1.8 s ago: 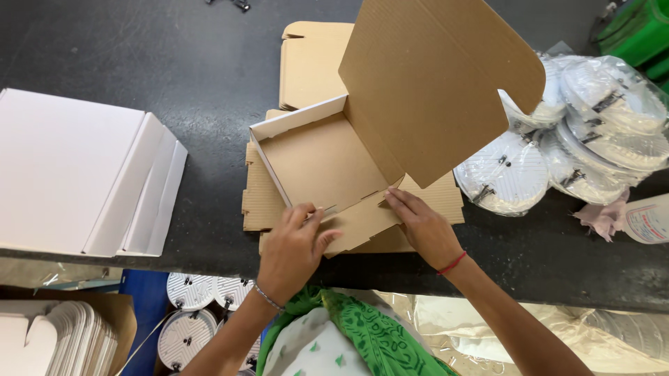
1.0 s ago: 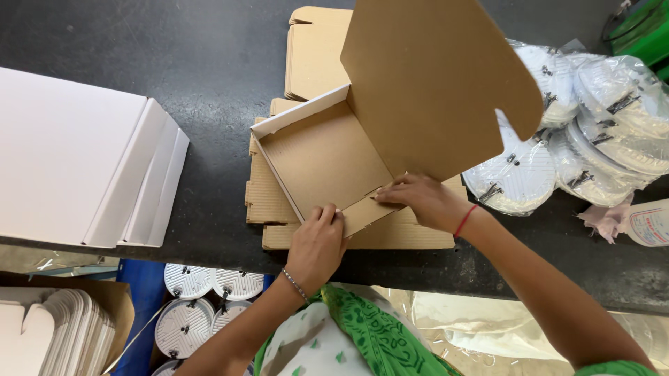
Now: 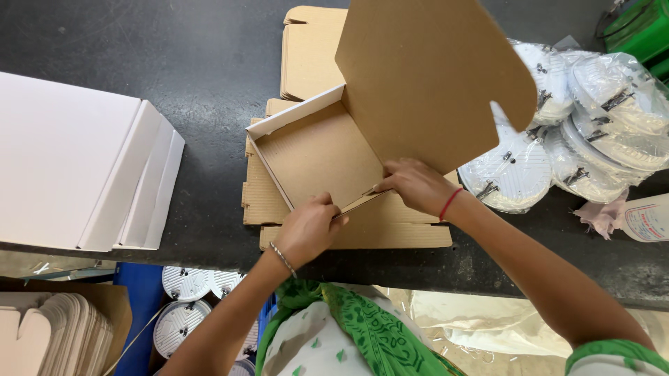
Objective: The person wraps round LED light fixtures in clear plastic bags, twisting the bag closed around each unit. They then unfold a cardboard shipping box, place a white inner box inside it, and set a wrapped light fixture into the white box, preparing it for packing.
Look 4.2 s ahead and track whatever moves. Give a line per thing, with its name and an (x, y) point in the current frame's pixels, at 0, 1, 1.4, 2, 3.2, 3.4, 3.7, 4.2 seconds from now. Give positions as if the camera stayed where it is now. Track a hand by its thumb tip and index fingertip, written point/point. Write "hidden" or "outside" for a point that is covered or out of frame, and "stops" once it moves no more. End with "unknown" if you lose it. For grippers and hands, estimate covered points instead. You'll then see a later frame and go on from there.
white and brown cardboard box: (326, 157) (321, 152) (318, 150) (325, 169) (334, 148) (337, 144) (339, 152) (340, 178)
bagged round white LED fixture: (505, 169) (505, 169) (505, 169) (506, 168) (333, 173) (333, 173) (333, 173) hidden
left hand: (346, 220)/(336, 223) (349, 203)/(335, 201) (348, 201)/(331, 201) (323, 225)/(334, 217) (269, 88)/(224, 54) (273, 49)/(257, 33) (289, 101)/(274, 56) (294, 226)/(291, 180)
right hand: (400, 188)/(377, 191) (355, 203)/(360, 183) (343, 201)/(356, 182) (476, 202)/(477, 178) (422, 79)/(449, 55) (412, 56)/(423, 51) (401, 106)/(404, 77) (396, 221)/(388, 181)

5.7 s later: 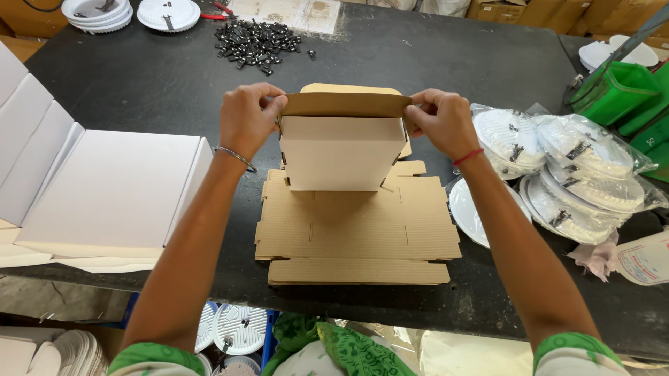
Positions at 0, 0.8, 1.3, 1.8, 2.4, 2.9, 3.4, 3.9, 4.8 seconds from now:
white and brown cardboard box: (340, 146) (343, 145) (341, 150) (343, 151) (343, 150) (340, 151) (341, 152) (337, 221) (137, 168)
left hand: (283, 98)/(284, 97) (287, 98)/(287, 96) (290, 146)/(287, 129) (285, 161)/(278, 152) (283, 173)/(278, 169) (361, 193)/(364, 194) (449, 236)/(458, 241) (312, 249)/(307, 245) (184, 228)/(83, 227)
right hand: (411, 108)/(411, 102) (410, 116)/(411, 99) (400, 152)/(404, 138) (400, 151)/(407, 136) (400, 149)/(405, 132) (396, 152)/(402, 133) (397, 152)/(400, 133) (400, 210)/(385, 219) (189, 176)/(203, 163)

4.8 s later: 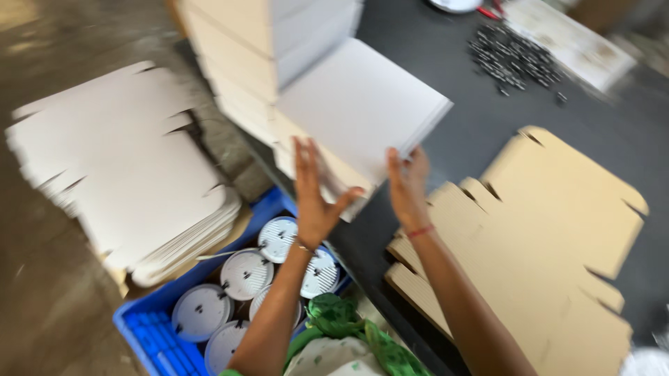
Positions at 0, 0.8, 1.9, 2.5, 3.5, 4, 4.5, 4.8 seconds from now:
white and brown cardboard box: (358, 117) (321, 97) stops
white and brown cardboard box: (533, 266) (507, 268) (508, 257) (485, 241) (495, 263) (493, 268) (509, 279) (514, 280)
left hand: (359, 190)/(305, 141) (403, 255)/(389, 224) (449, 296)/(446, 249) (442, 256)/(432, 223) (486, 240)/(488, 226) (483, 193)/(481, 194) (402, 334)/(417, 311) (413, 323)/(432, 303)
right hand: (390, 151)/(401, 144) outside (541, 368)/(544, 355) (489, 308)/(487, 294) (524, 272)/(534, 266) (613, 290)/(570, 285) outside (434, 371)/(446, 345)

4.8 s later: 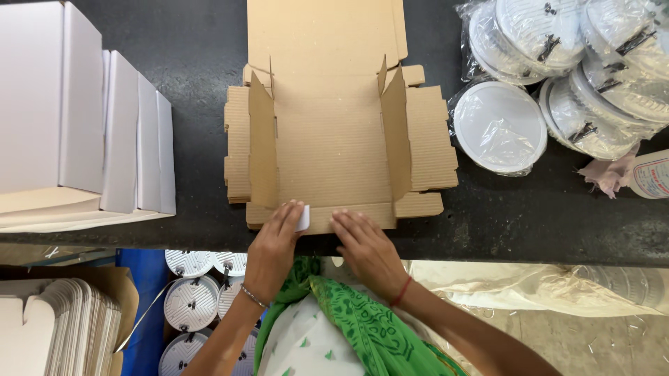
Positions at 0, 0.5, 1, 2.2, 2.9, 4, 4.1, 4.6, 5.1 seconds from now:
white and brown cardboard box: (329, 131) (335, 120) (341, 126) (352, 128) (353, 112) (334, 92) (331, 91) (337, 102) (337, 101)
left hand: (302, 230)/(299, 204) (222, 102)/(238, 87) (246, 65)/(286, 84) (300, 100)/(281, 92) (304, 136)/(273, 132) (303, 134)/(301, 102) (327, 155)/(327, 132) (339, 168)/(330, 151) (360, 174)/(355, 175)
right hand: (342, 247)/(334, 223) (360, 196)/(349, 193) (362, 197)/(353, 192) (335, 206)/(318, 190) (357, 176)/(351, 163) (442, 120)/(420, 93) (436, 105)/(414, 85) (414, 145)/(401, 129) (421, 139)/(397, 138)

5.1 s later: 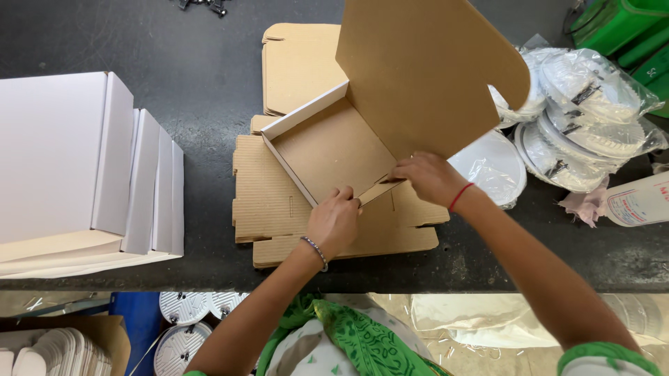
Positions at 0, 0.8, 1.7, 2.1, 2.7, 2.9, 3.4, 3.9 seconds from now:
white and brown cardboard box: (337, 146) (337, 148) (339, 170) (336, 173) (339, 165) (339, 165) (337, 163) (344, 191)
bagged round white LED fixture: (489, 167) (489, 167) (489, 167) (504, 155) (340, 183) (340, 183) (340, 183) hidden
left hand: (360, 212)/(355, 213) (345, 191)/(340, 176) (385, 217)/(363, 188) (342, 229)/(336, 227) (288, 169)/(275, 155) (274, 116)/(229, 82) (295, 87)/(278, 45) (285, 213)/(289, 190)
right hand: (414, 179)/(392, 178) (380, 176)/(368, 161) (421, 187)/(432, 165) (514, 166)/(514, 162) (410, 159)/(410, 152) (429, 123)/(444, 112) (409, 109)/(421, 79) (405, 224)/(397, 189)

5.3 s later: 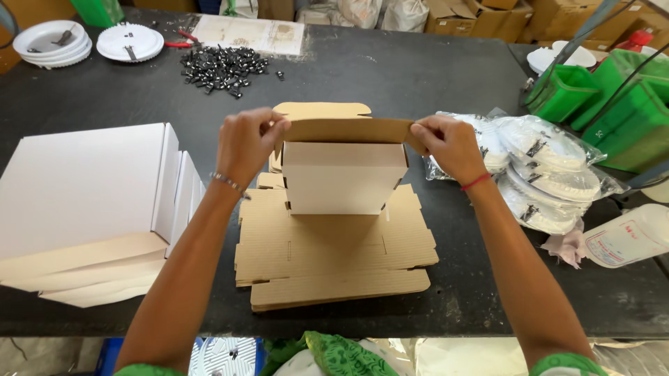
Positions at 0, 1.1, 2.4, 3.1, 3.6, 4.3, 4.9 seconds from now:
white and brown cardboard box: (343, 172) (347, 167) (346, 173) (345, 172) (338, 172) (342, 172) (345, 244)
left hand: (287, 125)/(281, 127) (294, 122)/(290, 124) (292, 151)/(288, 141) (292, 181)/(282, 172) (422, 305)/(424, 301) (419, 240)/(422, 241) (323, 262)/(314, 256)
right hand: (419, 133)/(415, 131) (416, 143)/(413, 127) (418, 167)/(413, 147) (346, 124)/(356, 138) (344, 127)/(357, 145) (348, 121)/(359, 135) (411, 204)/(402, 205)

